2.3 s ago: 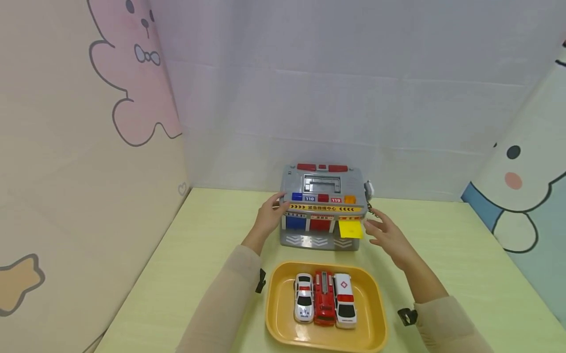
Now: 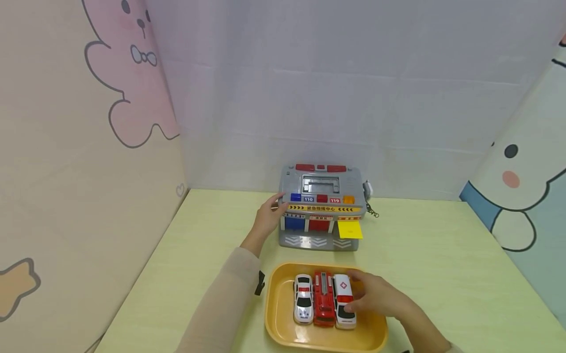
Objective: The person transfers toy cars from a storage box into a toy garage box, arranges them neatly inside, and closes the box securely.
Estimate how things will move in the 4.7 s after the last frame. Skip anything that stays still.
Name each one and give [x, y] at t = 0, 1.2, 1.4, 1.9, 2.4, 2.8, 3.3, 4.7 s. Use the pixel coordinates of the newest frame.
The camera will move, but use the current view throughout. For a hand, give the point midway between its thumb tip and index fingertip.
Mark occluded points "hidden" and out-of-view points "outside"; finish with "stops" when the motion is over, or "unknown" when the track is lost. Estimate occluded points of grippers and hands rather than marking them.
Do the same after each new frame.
white toy ambulance: [344, 301] [345, 301] [345, 301] [347, 298] [350, 297] [354, 294] [364, 287] [380, 261]
right hand: [342, 291] [342, 295] [342, 294] [343, 291] [347, 287] [353, 284] [363, 274] [381, 251]

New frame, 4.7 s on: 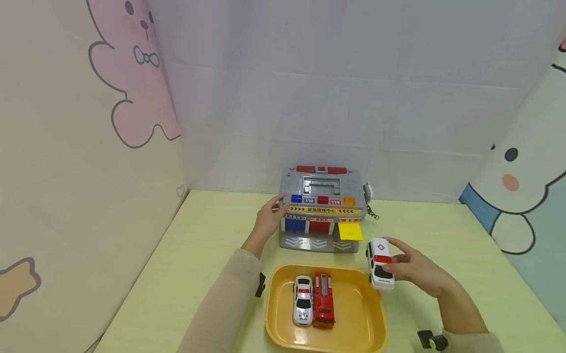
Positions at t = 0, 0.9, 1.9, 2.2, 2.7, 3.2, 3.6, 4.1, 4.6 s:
white toy ambulance: [380, 263] [376, 248] [356, 251] [351, 252] [346, 251] [346, 251] [345, 248] stops
right hand: [381, 253] [378, 239] [357, 240] [352, 239] [348, 240] [349, 239] [350, 238] stops

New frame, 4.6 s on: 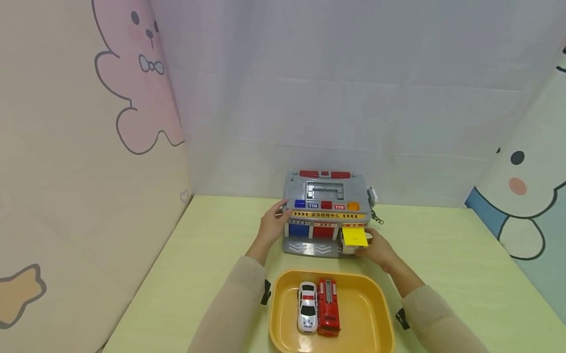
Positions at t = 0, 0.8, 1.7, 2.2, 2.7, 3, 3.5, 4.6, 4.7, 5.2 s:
right hand: [358, 241] [362, 238] [369, 224] [354, 228] [347, 227] stops

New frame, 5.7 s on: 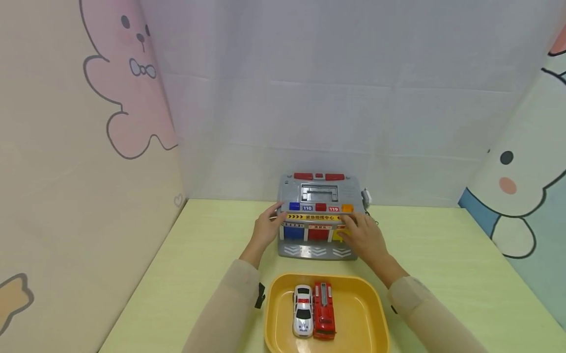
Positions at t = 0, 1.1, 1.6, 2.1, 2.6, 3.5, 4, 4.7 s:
right hand: [338, 227] [328, 214] [327, 211] [325, 208] [325, 208] [325, 208] [326, 205] [333, 201]

